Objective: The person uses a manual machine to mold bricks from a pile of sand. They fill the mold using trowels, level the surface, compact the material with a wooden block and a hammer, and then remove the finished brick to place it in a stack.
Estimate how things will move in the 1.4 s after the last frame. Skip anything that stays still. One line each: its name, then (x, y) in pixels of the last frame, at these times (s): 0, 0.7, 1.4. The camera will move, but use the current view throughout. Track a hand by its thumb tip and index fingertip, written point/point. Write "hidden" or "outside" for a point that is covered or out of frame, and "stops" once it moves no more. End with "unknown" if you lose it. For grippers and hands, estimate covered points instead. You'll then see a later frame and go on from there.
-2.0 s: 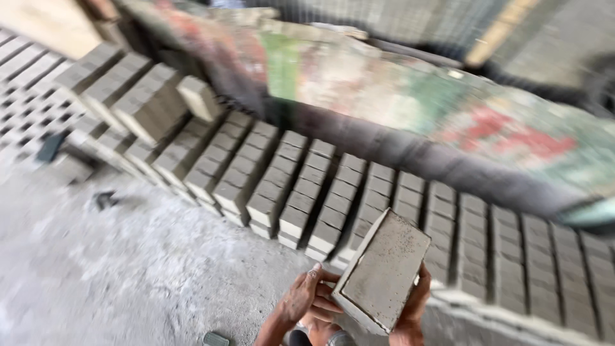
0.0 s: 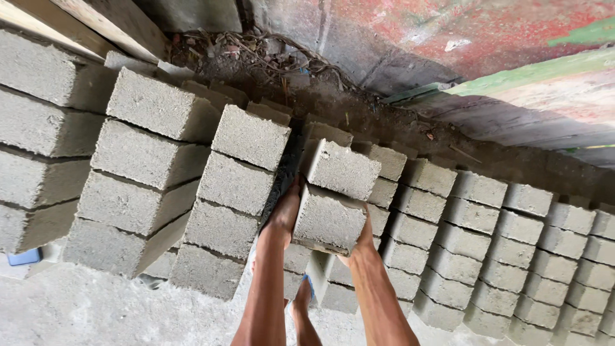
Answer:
gray molded brick: (330, 220) (328, 217) (374, 293)
black rectangular plate: (320, 247) (317, 240) outside
left hand: (297, 192)/(297, 178) (290, 186)/(290, 194) outside
right hand: (364, 201)/(356, 189) (362, 207)/(351, 205) outside

